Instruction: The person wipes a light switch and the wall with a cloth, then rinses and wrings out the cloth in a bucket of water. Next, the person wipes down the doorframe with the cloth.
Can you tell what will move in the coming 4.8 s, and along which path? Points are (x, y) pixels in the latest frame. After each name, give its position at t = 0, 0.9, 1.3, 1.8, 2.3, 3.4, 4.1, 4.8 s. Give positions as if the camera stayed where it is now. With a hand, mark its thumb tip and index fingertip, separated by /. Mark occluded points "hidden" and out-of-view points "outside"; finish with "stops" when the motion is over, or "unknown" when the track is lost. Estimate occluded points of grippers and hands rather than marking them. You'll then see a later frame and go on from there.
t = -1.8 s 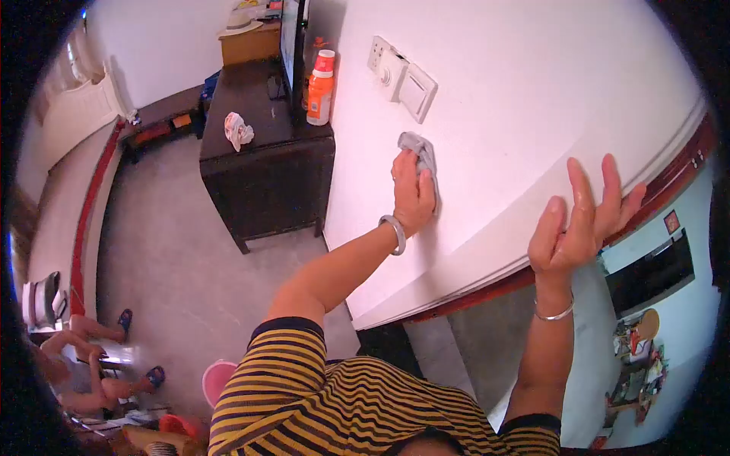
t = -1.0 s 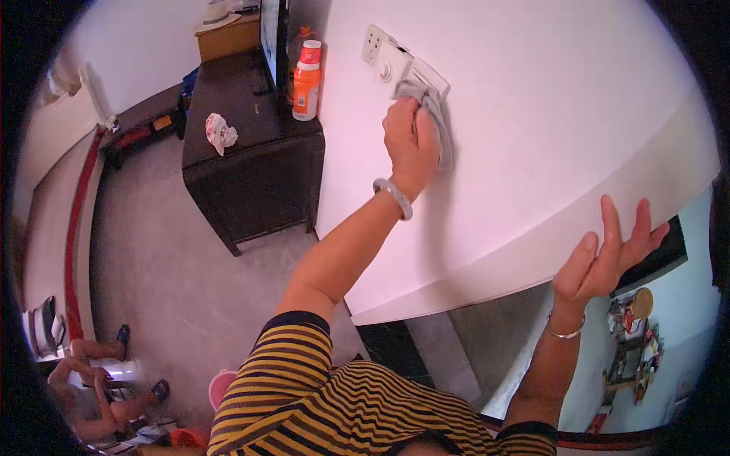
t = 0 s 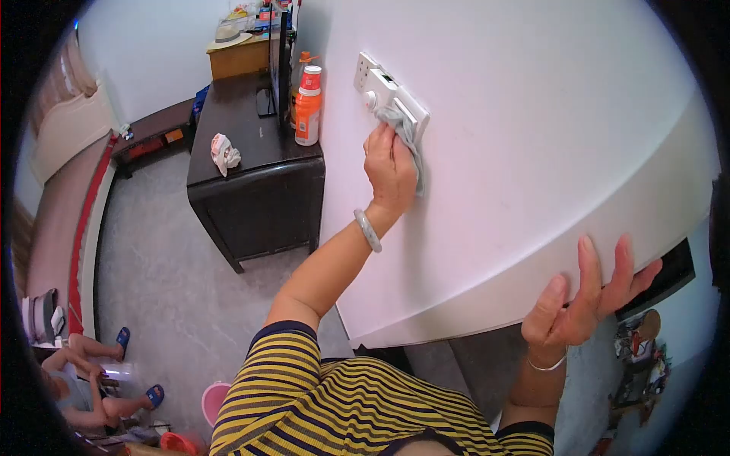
grey cloth: (405, 133) (404, 141) (397, 145) (394, 141) (380, 135) (361, 106) (349, 126) (377, 122)
left hand: (397, 138)/(395, 121) (402, 158)/(402, 135) (394, 154)/(391, 136) (389, 147)/(389, 134) (373, 140)/(376, 126) (354, 96)/(356, 90) (342, 137)/(343, 129) (375, 144)/(373, 130)

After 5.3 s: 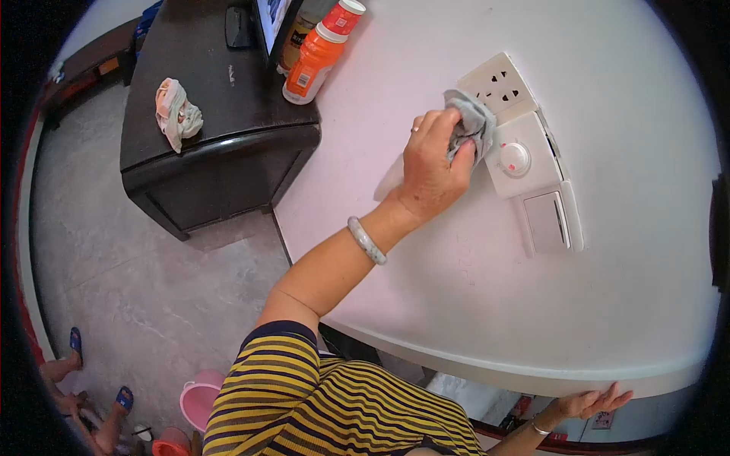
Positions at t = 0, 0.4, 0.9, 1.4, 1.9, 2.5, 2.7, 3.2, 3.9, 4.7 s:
grey cloth: (471, 123) (471, 145) (489, 171) (491, 176) (480, 215) (476, 230) (473, 232) (478, 228) (447, 231) (467, 233)
left hand: (461, 141)/(466, 116) (460, 166)/(473, 145) (478, 192)/(494, 174) (477, 197)/(493, 175) (463, 223)/(476, 209) (476, 210)/(484, 152) (476, 208)/(481, 152) (476, 210)/(488, 166) (499, 173)/(509, 146) (525, 170)/(495, 164)
right hand: (600, 395)/(620, 381) (596, 393)/(618, 380) (595, 391)/(614, 386) (592, 388)/(607, 388) (599, 394)/(619, 377) (595, 397)/(616, 389) (586, 386)/(605, 390) (590, 393)/(611, 396) unknown

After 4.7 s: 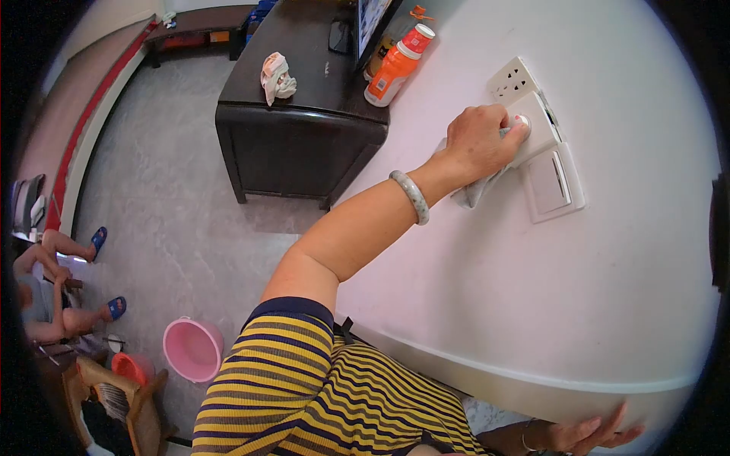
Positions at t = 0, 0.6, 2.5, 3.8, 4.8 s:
grey cloth: (476, 188) (485, 186) hidden (506, 166) (491, 175)
right hand: (587, 408)/(612, 416) (602, 426)/(630, 402) unknown

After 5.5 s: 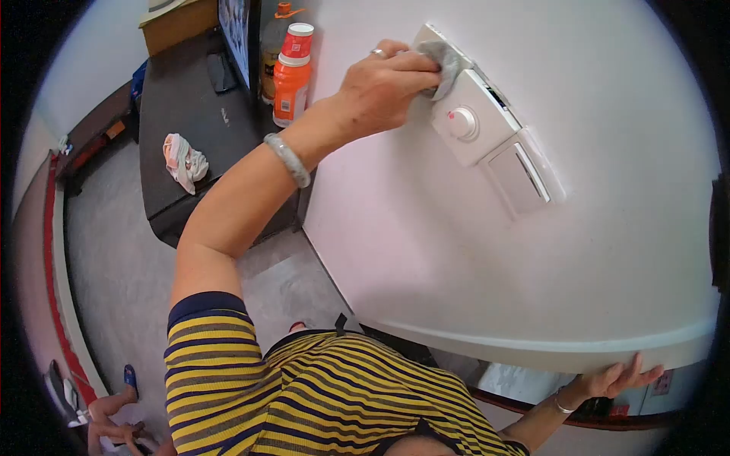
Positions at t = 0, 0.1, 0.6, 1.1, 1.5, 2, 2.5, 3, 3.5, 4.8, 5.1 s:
grey cloth: (441, 66) (428, 48) (483, 60) (516, 97) (539, 122) (430, 205) (457, 187) (470, 176) (430, 192) (431, 162) (440, 158)
left hand: (413, 80)/(440, 76) (406, 70)/(431, 65) (451, 68)/(465, 69) (466, 100)/(484, 105) (477, 128)/(509, 129) (440, 187)/(426, 184) (470, 131)/(453, 146) (464, 139)/(449, 127) (428, 165)/(413, 144) (434, 202)/(432, 167) (425, 185)/(434, 160)

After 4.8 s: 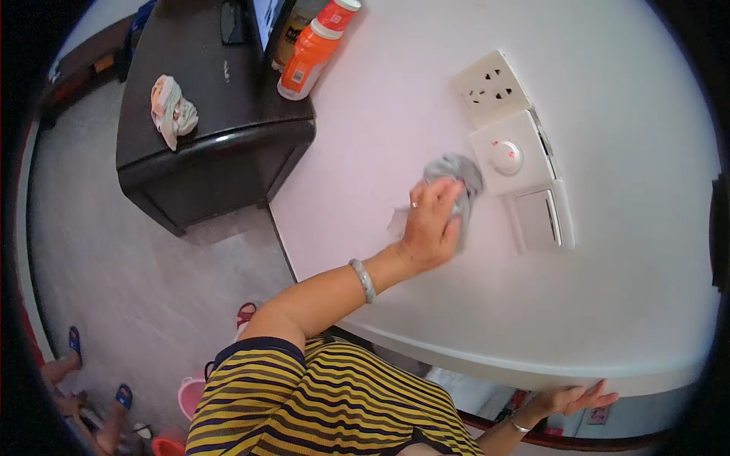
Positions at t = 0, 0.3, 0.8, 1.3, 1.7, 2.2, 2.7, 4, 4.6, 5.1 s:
grey cloth: (459, 180) (466, 178) (486, 68) (452, 71) (476, 54) (457, 94) (463, 80) (517, 73) (453, 45) (470, 38)
left hand: (450, 219)/(459, 186) (442, 199)/(463, 180) (468, 85)/(475, 55) (445, 76)/(444, 60) (461, 46)/(454, 20) (452, 134)/(461, 98) (458, 98)/(474, 72) (499, 77)/(519, 75) (457, 40)/(465, 28) (477, 20)/(482, 14)

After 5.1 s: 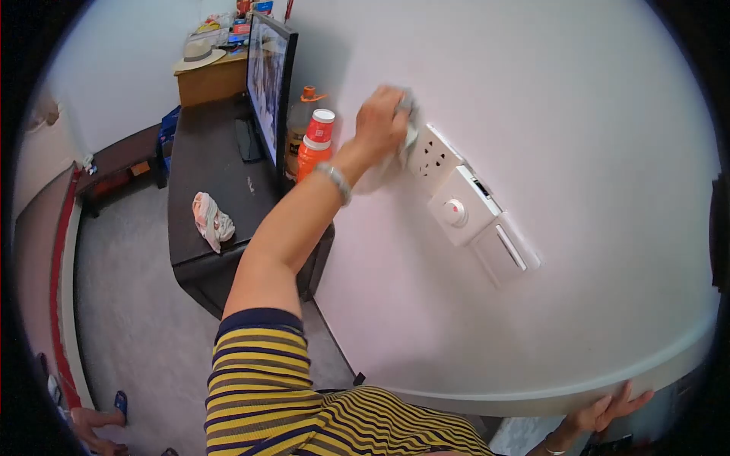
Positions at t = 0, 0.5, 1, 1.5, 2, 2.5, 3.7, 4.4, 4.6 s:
grey cloth: (404, 123) (404, 112) (410, 127) (401, 100) (366, 54) (371, 97) (385, 301) (353, 262) (354, 276)
left hand: (403, 106)/(406, 98) (406, 96)/(406, 90) (409, 115)/(409, 105) (402, 95)/(399, 84) (378, 62)/(356, 47) (373, 105)/(358, 90) (384, 302)/(378, 299) (353, 261)/(345, 258) (357, 275)/(349, 275)
right hand: (613, 397)/(635, 378) (612, 401)/(634, 382) (613, 401)/(636, 382) (613, 400)/(636, 382) (612, 403)/(636, 384) (613, 401)/(636, 383) (608, 393)/(625, 383) (606, 397)/(632, 383) (580, 372)/(610, 379)

